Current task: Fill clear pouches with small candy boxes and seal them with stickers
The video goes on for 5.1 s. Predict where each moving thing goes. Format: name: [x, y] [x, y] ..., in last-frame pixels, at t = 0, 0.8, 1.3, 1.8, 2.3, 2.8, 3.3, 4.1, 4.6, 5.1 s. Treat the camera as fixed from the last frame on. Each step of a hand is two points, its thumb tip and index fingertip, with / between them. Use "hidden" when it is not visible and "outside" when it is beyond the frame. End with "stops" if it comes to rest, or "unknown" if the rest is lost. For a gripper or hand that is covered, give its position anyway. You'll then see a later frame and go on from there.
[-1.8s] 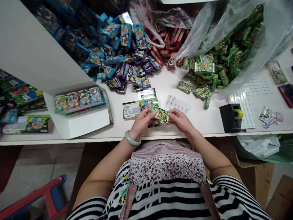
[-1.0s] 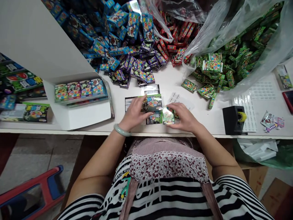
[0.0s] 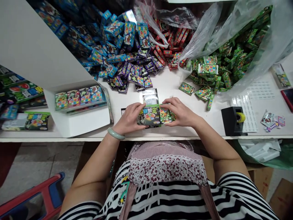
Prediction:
clear pouch with black and green printed card: [143, 116] [136, 111] [130, 110] [129, 111] [128, 108] [130, 110] [129, 109] [140, 114] stops
red candy boxes: hidden hidden hidden hidden hidden [168, 79] [154, 97] [164, 109] [164, 101] [166, 108]
left hand: [146, 125]/[146, 104] [145, 120]/[139, 100] [138, 118]/[131, 98] [138, 119]/[131, 98] [136, 117]/[129, 97] [138, 118]/[129, 97] [137, 119]/[126, 98] [144, 124]/[143, 102] [146, 123]/[142, 101] [147, 125]/[144, 102]
right hand: [164, 125]/[158, 107] [161, 88]/[157, 84] [176, 51]/[187, 36] [166, 64]/[167, 66] [172, 46]/[176, 37] [169, 75]/[170, 72] [156, 107]/[150, 90] [169, 115]/[155, 103] [165, 113]/[157, 94] [168, 116]/[159, 101]

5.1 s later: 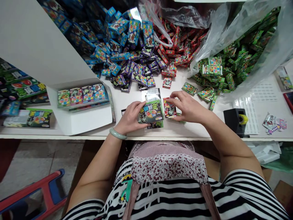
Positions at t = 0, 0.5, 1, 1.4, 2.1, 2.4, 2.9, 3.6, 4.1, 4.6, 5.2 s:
clear pouch with black and green printed card: [145, 112] [144, 113] [146, 113] [141, 114] [141, 116] [136, 115] [130, 111] [140, 113] [145, 112] [137, 110] [124, 110]
red candy boxes: [169, 108] [168, 109] [162, 108] [155, 107] hidden hidden hidden hidden hidden hidden hidden
purple candy boxes: hidden hidden hidden hidden hidden [141, 81] [154, 101] [159, 107] [158, 106] hidden hidden
left hand: [150, 125]/[147, 102] [150, 125]/[147, 102] [151, 123]/[147, 102] [147, 123]/[141, 102] [148, 125]/[144, 104] [144, 124]/[134, 102] [138, 121]/[124, 99] [145, 123]/[138, 100] [150, 123]/[144, 101] [146, 121]/[133, 98] [134, 120]/[118, 99]
right hand: [171, 117]/[163, 101] [170, 118]/[163, 102] [162, 115]/[160, 100] [159, 104]/[154, 95] [161, 97]/[161, 85] [143, 86]/[141, 77] [157, 95]/[150, 96] [162, 119]/[151, 103] [156, 120]/[151, 99] [136, 74]/[133, 69] [139, 73]/[137, 73]

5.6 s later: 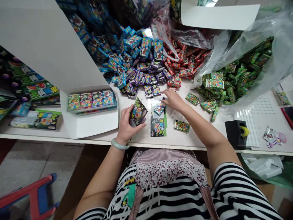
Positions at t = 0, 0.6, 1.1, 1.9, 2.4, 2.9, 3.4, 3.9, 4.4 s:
clear pouch with black and green printed card: [137, 114] [148, 118] [151, 118] [162, 131] [164, 138] [164, 137] [163, 139] [161, 134] [160, 134]
blue candy boxes: [159, 109] [167, 106] [163, 111] [161, 114] [163, 122] [163, 122] [163, 126] hidden hidden
left hand: [145, 124]/[133, 104] [154, 127]/[146, 105] [157, 128]/[149, 107] [155, 125]/[150, 112] [155, 124]/[155, 124] [158, 121]/[156, 122] [158, 131]/[158, 130] [154, 121]/[153, 120] [153, 120]/[152, 118]
right hand: [162, 104]/[160, 96] [173, 115]/[163, 101] [165, 124]/[161, 107] [172, 123]/[173, 113] [173, 123]/[173, 122] [168, 123]/[170, 121] [169, 131]/[169, 130] [189, 108]/[187, 106] [184, 108]/[182, 106]

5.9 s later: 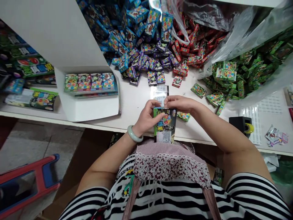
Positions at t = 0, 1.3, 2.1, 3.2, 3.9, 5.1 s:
clear pouch with black and green printed card: [165, 125] [86, 80] stops
clear pouch with black and green printed card: [161, 96] [160, 112] [157, 112] [154, 110] [155, 105] [162, 121]
left hand: [166, 115]/[162, 108] [160, 114]/[152, 104] [156, 114]/[151, 108] [151, 102]/[151, 100] [147, 104]/[151, 99] [154, 109]/[149, 92]
right hand: [164, 107]/[166, 107] [160, 106]/[160, 96] [159, 102]/[163, 92] [165, 92]/[164, 86] [160, 98]/[158, 96] [168, 127]/[169, 117]

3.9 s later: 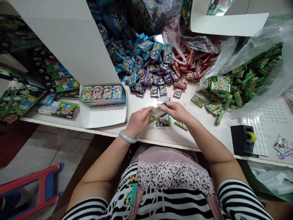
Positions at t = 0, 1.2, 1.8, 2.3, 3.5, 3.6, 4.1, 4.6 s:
clear pouch with black and green printed card: [157, 113] [163, 127] [163, 133] [161, 136] [158, 135] [158, 134] [159, 132] [161, 133]
left hand: [150, 112]/[153, 108] [156, 116]/[152, 102] [154, 122]/[154, 117] [155, 120]/[154, 117] [153, 121]/[152, 121] [152, 119]/[151, 119] [152, 118]/[150, 117] [158, 119]/[156, 119]
right hand: [161, 106]/[160, 105] [168, 133]/[169, 124] [172, 123]/[172, 116] [170, 122]/[170, 118] [169, 118]/[168, 115] [181, 108]/[180, 106] [187, 105]/[186, 105] [159, 117]/[162, 118]

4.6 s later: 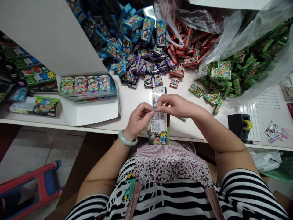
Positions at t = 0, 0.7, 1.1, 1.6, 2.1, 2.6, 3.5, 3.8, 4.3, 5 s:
clear pouch with black and green printed card: [158, 127] [157, 127] [152, 122] [147, 110] [148, 112] [151, 114] [151, 111] [149, 108] [149, 108] [155, 110]
green candy boxes: hidden hidden hidden [219, 73] [183, 103] [181, 111] [174, 114] [185, 105] [175, 108] [170, 108]
left hand: [154, 112]/[152, 113] [155, 112]/[150, 109] [146, 107]/[139, 101] [137, 98]/[130, 96] [137, 101]/[133, 99] [150, 122]/[161, 108] [154, 123]/[152, 100] [152, 122]/[149, 98] [153, 121]/[148, 97] [155, 121]/[153, 99]
right hand: [155, 110]/[159, 112] [150, 110]/[154, 110] [198, 80]/[200, 75] [209, 81]/[228, 67] [180, 113]/[181, 106] [179, 122]/[178, 108] [175, 123]/[171, 109] [182, 119]/[182, 98] [174, 120]/[170, 104] [170, 119]/[171, 95]

